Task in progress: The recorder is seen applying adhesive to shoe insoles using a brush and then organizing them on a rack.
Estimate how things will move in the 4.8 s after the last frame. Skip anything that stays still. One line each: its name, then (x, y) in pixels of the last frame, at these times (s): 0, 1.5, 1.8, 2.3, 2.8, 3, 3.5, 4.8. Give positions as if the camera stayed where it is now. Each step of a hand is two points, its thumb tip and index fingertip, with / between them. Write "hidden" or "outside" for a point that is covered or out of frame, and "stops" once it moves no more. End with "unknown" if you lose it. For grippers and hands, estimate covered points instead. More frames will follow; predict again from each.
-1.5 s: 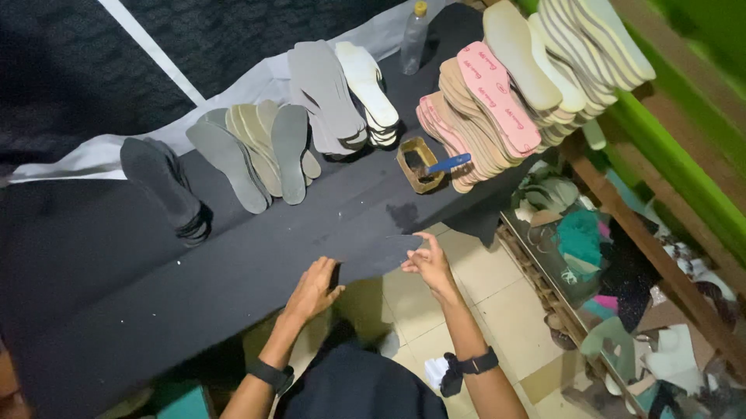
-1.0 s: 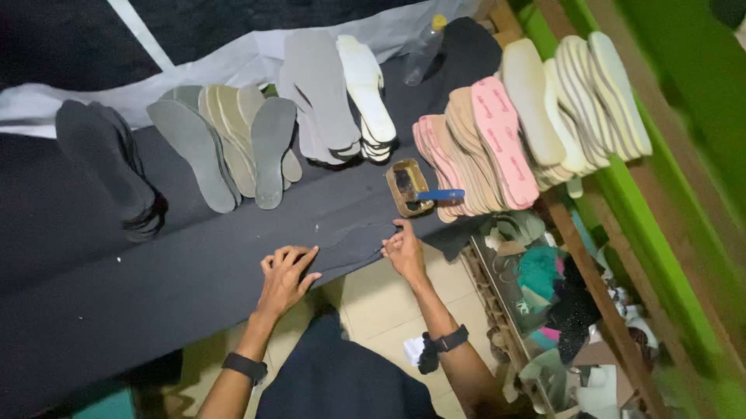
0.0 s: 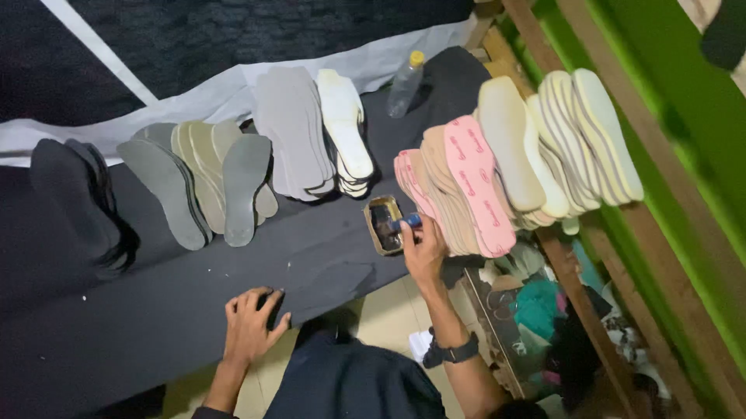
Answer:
black pointed insole: (324, 290) (291, 309) (285, 310) (294, 308) (300, 303) stops
blue-handled glue brush: (404, 223) (305, 302) (303, 299) (331, 287) (353, 272) (304, 288) (333, 278) (350, 266)
left hand: (288, 316)/(278, 292) (266, 334)/(250, 309) stops
right hand: (404, 225)/(416, 215) (297, 307)/(308, 296) (295, 304)/(306, 301) (320, 293)/(333, 290) (345, 277)/(356, 275) (299, 293)/(309, 290) (324, 281)/(335, 281) (341, 272)/(352, 271)

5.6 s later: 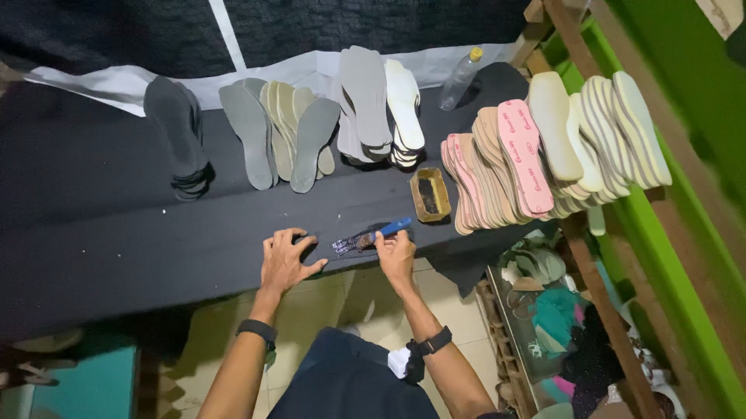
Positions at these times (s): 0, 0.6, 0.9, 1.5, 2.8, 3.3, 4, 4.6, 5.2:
blue-handled glue brush: (386, 230) (384, 228) (427, 222) (411, 229) (403, 233) (382, 237) (392, 233) (405, 230) (393, 234)
right hand: (381, 232)/(390, 232) (380, 230)/(389, 230) (417, 222)/(427, 224) (402, 230)/(410, 231) (397, 236)/(404, 237) (372, 241)/(381, 240) (384, 239)/(394, 238) (399, 233)/(407, 233) (389, 237)/(397, 237)

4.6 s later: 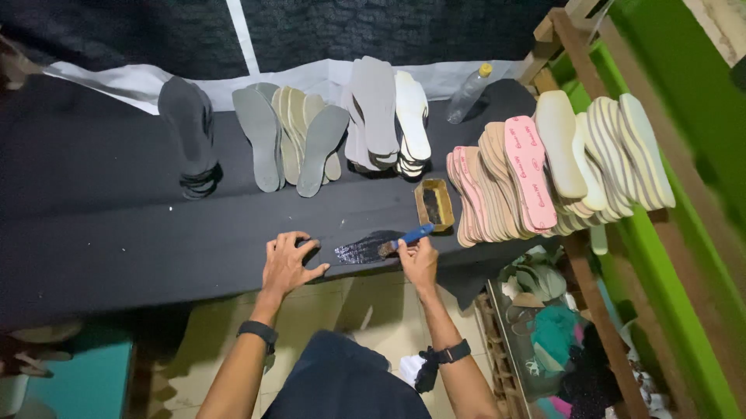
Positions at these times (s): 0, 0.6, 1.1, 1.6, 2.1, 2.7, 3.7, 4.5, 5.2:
black pointed insole: (354, 249) (355, 248) (357, 248) (356, 248) (355, 248) (357, 247) (349, 247) (331, 252) (317, 256)
blue-handled glue brush: (408, 237) (396, 241) (412, 240) (431, 236) (426, 226) (435, 222) (357, 238) (342, 244) (359, 248)
left hand: (326, 267)/(315, 245) (327, 267)/(316, 245) (327, 267)/(317, 243) (327, 267)/(316, 245) (326, 267)/(314, 244) (327, 265)/(316, 243) (321, 268)/(316, 245) (308, 273)/(290, 228) (299, 274)/(284, 236)
right hand: (401, 240)/(410, 241) (392, 244)/(399, 244) (408, 240)/(415, 241) (425, 237)/(434, 244) (417, 227)/(426, 231) (422, 228)/(430, 231) (351, 238)/(359, 242) (332, 244)/(343, 246) (350, 247)/(360, 253)

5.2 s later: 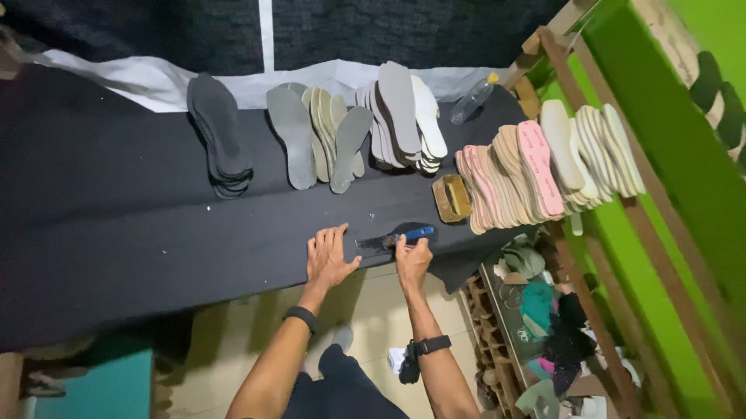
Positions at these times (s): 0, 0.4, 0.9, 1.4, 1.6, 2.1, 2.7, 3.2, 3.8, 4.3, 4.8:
black pointed insole: (375, 243) (377, 244) (379, 242) (390, 239) stops
blue-handled glue brush: (408, 235) (378, 240) (402, 237) (410, 236) (400, 239) (406, 243) (394, 243) (407, 241) (430, 237) (400, 237) (404, 232)
left hand: (359, 260)/(344, 226) (358, 260)/(347, 231) (361, 261)/(358, 235) (374, 257)/(368, 236) (375, 257)/(368, 236) (371, 242)/(367, 234) (367, 241)/(364, 233) stops
right hand: (400, 235)/(408, 240) (371, 240)/(380, 243) (401, 237)/(406, 240) (406, 235)/(413, 238) (398, 239)/(405, 242) (407, 239)/(413, 241) (397, 243)/(403, 243) (406, 242)/(412, 247) (429, 235)/(434, 237) (400, 236)/(407, 240) (404, 231)/(411, 233)

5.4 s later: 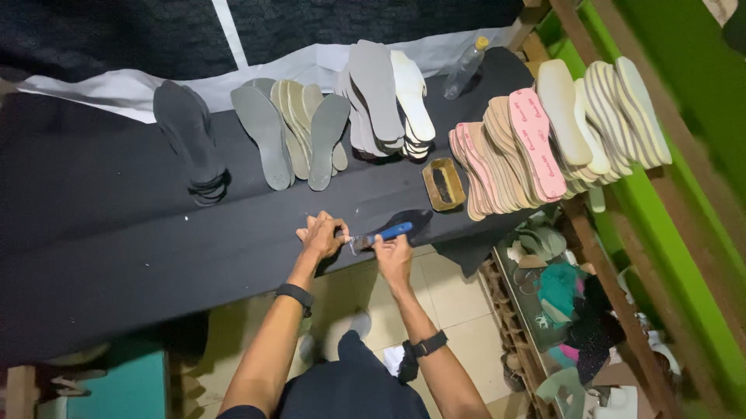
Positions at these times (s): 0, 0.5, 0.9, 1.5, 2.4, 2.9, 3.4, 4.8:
black pointed insole: (372, 236) (374, 236) (378, 238) (386, 227) (391, 231) (379, 268) (423, 287) (695, 40)
blue-handled glue brush: (385, 234) (394, 239) (460, 234) (475, 171) (465, 173) stops
left hand: (347, 242)/(345, 233) (349, 241)/(346, 234) (352, 242)/(348, 234) (363, 248)/(357, 227) (374, 262)/(367, 240) (358, 306)/(353, 275) (383, 286)/(401, 278) (661, 57)/(694, 13)
right hand: (378, 236)/(386, 237) (389, 241)/(397, 239) (453, 231)/(462, 232) (471, 172)/(477, 176) (411, 258)/(406, 258) (385, 281)/(386, 277) (427, 308)/(434, 300) (656, 130)/(670, 109)

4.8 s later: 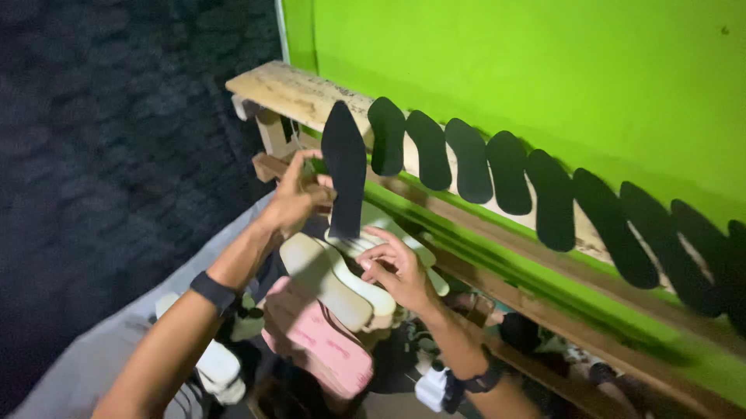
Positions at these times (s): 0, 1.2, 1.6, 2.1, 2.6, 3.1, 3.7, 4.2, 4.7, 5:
black pointed insole: (345, 169) (345, 103) (341, 104) (341, 104) hidden hidden hidden hidden hidden hidden
left hand: (331, 198)/(323, 157) (319, 100)/(331, 69) (291, 171)/(285, 153) outside outside outside outside outside outside outside
right hand: (368, 263)/(369, 231) (359, 242)/(361, 219) (378, 270)/(376, 250) (386, 331)/(379, 323) outside outside outside outside outside outside

